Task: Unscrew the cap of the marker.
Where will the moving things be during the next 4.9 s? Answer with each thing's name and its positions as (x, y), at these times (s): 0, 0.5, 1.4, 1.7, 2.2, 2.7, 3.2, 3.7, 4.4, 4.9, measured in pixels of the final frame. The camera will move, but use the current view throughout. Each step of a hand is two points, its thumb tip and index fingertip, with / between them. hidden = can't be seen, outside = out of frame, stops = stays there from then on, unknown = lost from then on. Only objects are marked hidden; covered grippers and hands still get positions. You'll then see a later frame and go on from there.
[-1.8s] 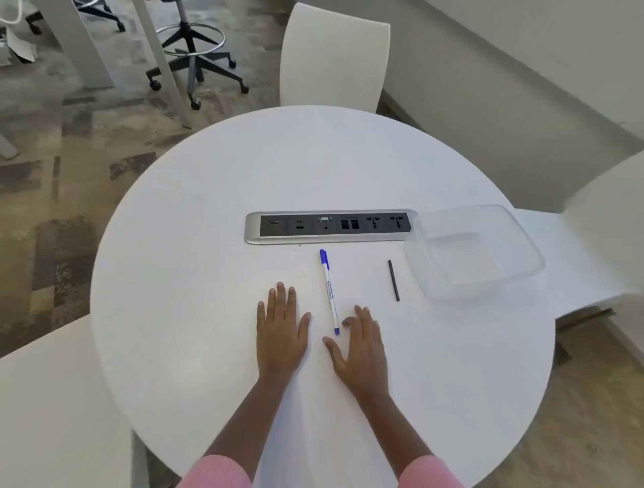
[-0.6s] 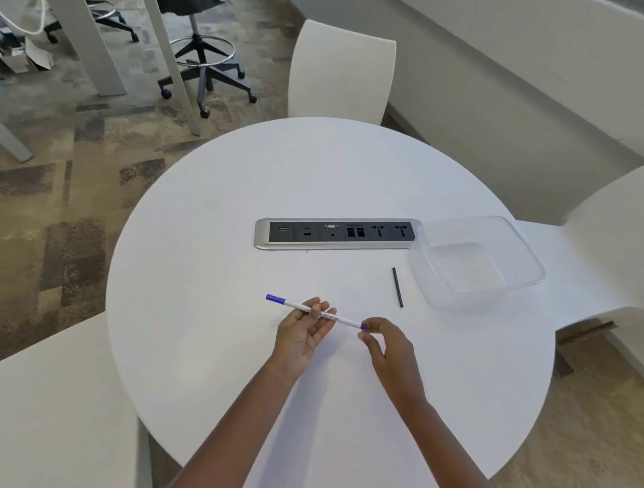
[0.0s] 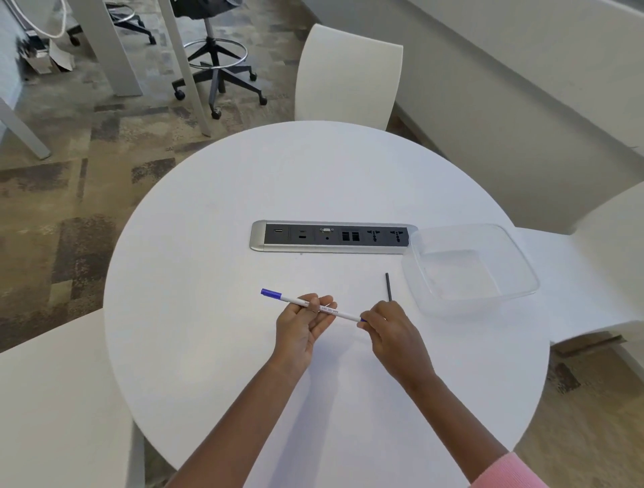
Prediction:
white marker with blue cap: (311, 305) (318, 304) (319, 301) (322, 301) (315, 296) (317, 297) (318, 294) stops
left hand: (318, 298)/(320, 297) (325, 295)/(327, 297) (327, 291)/(330, 292) (329, 293)/(333, 295) (322, 288)/(325, 288) (325, 288)/(328, 291) (324, 286)/(328, 287) stops
right hand: (365, 318)/(368, 326) (369, 324)/(367, 337) (372, 314)/(380, 324) (371, 316)/(380, 337) (369, 312)/(369, 312) (373, 315)/(373, 329) (380, 300)/(374, 323) (375, 308)/(381, 313) (375, 304)/(375, 325) (379, 308)/(384, 311)

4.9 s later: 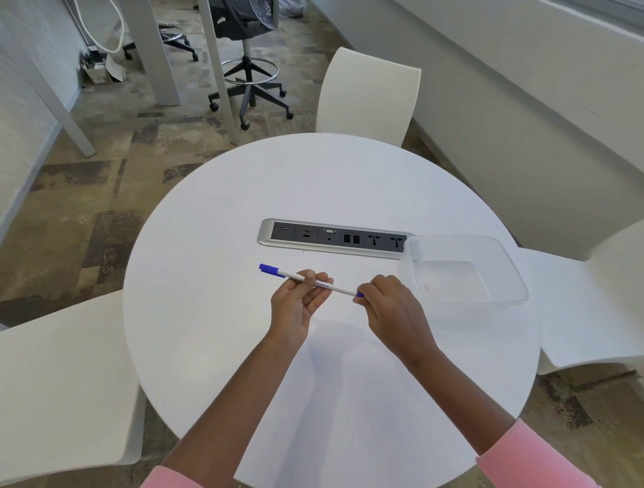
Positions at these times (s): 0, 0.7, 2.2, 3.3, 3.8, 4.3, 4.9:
right hand: (363, 298)/(367, 301) (361, 299)/(364, 311) (360, 298)/(366, 309) (361, 301)/(367, 309) (361, 306)/(367, 312) (362, 299)/(368, 318) (365, 305)/(371, 313)

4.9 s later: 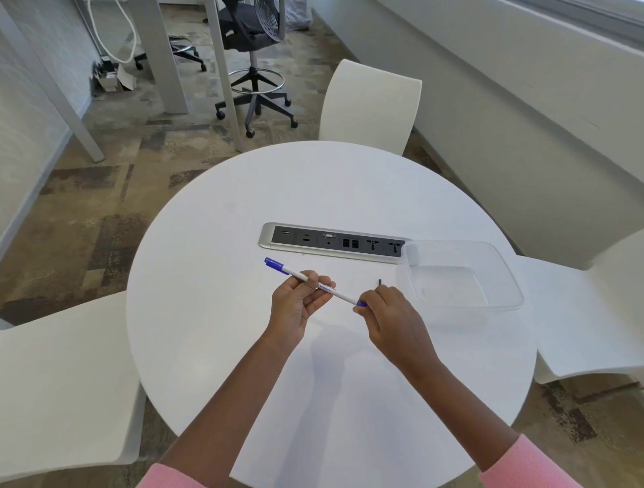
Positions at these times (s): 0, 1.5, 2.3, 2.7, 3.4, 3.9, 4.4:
right hand: (359, 306)/(366, 313) (365, 297)/(372, 323) (360, 312)/(366, 303) (364, 297)/(366, 305) (365, 292)/(357, 313) (367, 302)/(366, 306) (367, 306)/(366, 305)

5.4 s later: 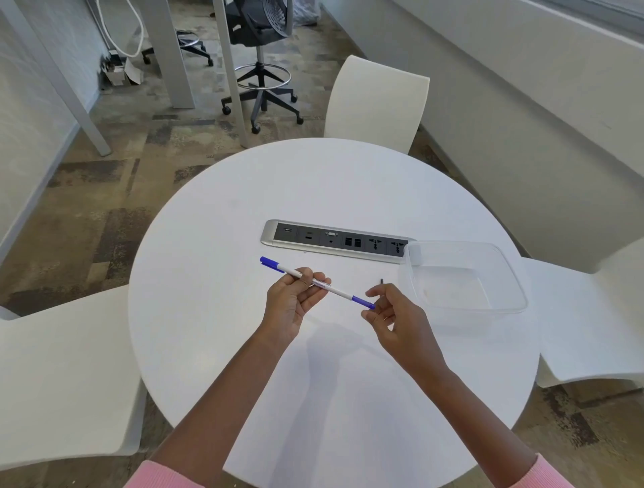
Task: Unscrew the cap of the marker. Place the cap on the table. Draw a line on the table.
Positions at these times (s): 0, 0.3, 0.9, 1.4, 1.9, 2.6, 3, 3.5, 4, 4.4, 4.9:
white marker with blue cap: (307, 279) (300, 278) (289, 283) (289, 294) (297, 314) (336, 295) (361, 300) (339, 304) (342, 307) (340, 302) (355, 270)
small blue end plug: (363, 303) (359, 299) (375, 308) (370, 318) stops
dark blue ink cartridge: hidden hidden hidden hidden hidden hidden hidden hidden hidden (313, 314) (291, 297)
left hand: (312, 270)/(315, 272) (306, 271)/(308, 272) (293, 276)/(296, 276) (293, 286)/(296, 287) (306, 307)/(307, 309) (295, 314)/(289, 300) (291, 314)/(278, 321) (287, 322)/(281, 306) stops
right hand: (365, 311)/(366, 300) (374, 307)/(371, 307) (386, 313)/(382, 318) (379, 327)/(380, 324) (347, 324)/(338, 337) (329, 326)/(331, 321) (343, 312)/(338, 312) (331, 307)/(328, 306) (335, 309)/(333, 308) (336, 302)/(335, 301) (348, 269)/(351, 260)

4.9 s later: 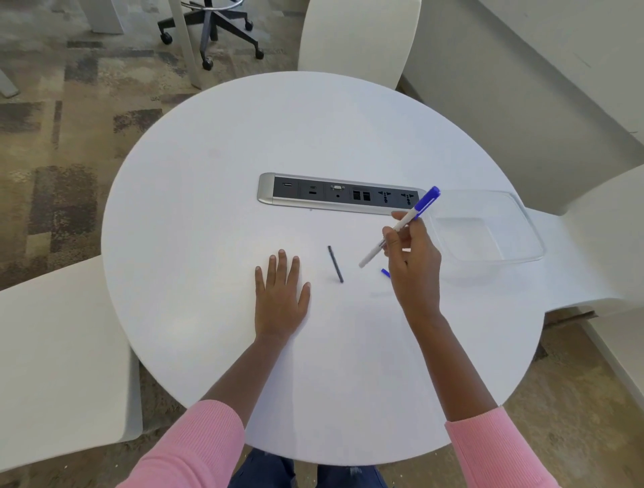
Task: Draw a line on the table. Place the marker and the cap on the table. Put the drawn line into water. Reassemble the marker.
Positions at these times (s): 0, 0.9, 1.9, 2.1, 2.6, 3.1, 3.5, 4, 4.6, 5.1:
white marker with blue cap: (399, 227) (361, 272) (354, 282) (354, 282) (354, 282) (354, 282) (354, 282) (354, 282) (356, 272) (346, 257)
dark blue ink cartridge: (335, 264) (335, 264) (366, 264) (427, 243) (471, 220) (457, 231) stops
left hand: (304, 287)/(292, 270) (302, 286)/(290, 267) (301, 289)/(289, 270) (301, 285)/(288, 271) (326, 264)/(308, 269) (328, 263)/(307, 265) (328, 263)/(308, 263) (319, 267)/(305, 264) (323, 271)/(307, 248) (343, 255)/(357, 265)
right hand: (390, 227)/(390, 216) (361, 274)/(365, 267) (370, 274)/(365, 269) (426, 254)/(422, 249) (480, 222)/(472, 221) (467, 227)/(458, 228) (483, 196)/(477, 197) (413, 232)/(407, 235) (359, 280)/(361, 267) (355, 260)/(353, 260)

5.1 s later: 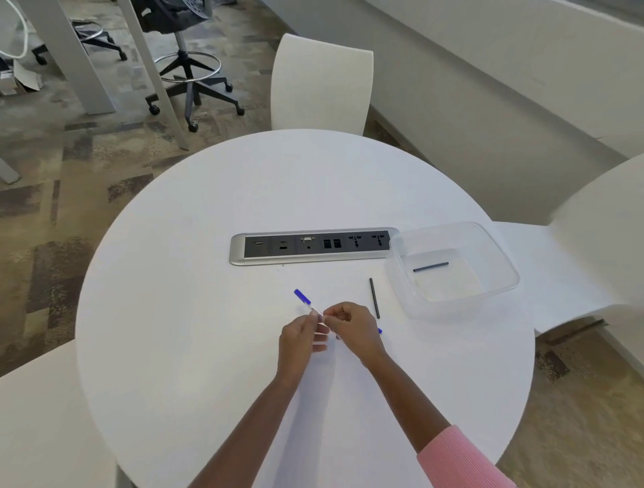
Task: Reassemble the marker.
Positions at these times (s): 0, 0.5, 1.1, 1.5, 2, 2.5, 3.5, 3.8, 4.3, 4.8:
white marker with blue cap: (316, 314) (311, 313) (298, 306) (303, 306) (307, 309) (308, 310) (299, 317) (300, 313) stops
small blue end plug: (379, 331) (379, 331) (379, 331) (379, 331) (379, 331) (379, 331) (362, 309) (355, 302) stops
black ink cartridge: (374, 298) (373, 287) (368, 291) (363, 275) (363, 279) hidden hidden hidden hidden hidden
left hand: (313, 313)/(328, 320) (312, 311)/(317, 313) (298, 303)/(303, 304) (302, 303)/(309, 303) (305, 308)/(312, 307) (307, 308)/(314, 307) (302, 313)/(304, 314) (302, 309)/(305, 311) stops
right hand: (326, 315)/(324, 315) (372, 305)/(364, 301) (375, 303)/(370, 297) (353, 281)/(350, 277) (352, 289)/(348, 284) (353, 287)/(342, 281) (374, 324)/(377, 327) (369, 314)/(362, 304) (370, 311)/(362, 302) (373, 309)/(365, 301)

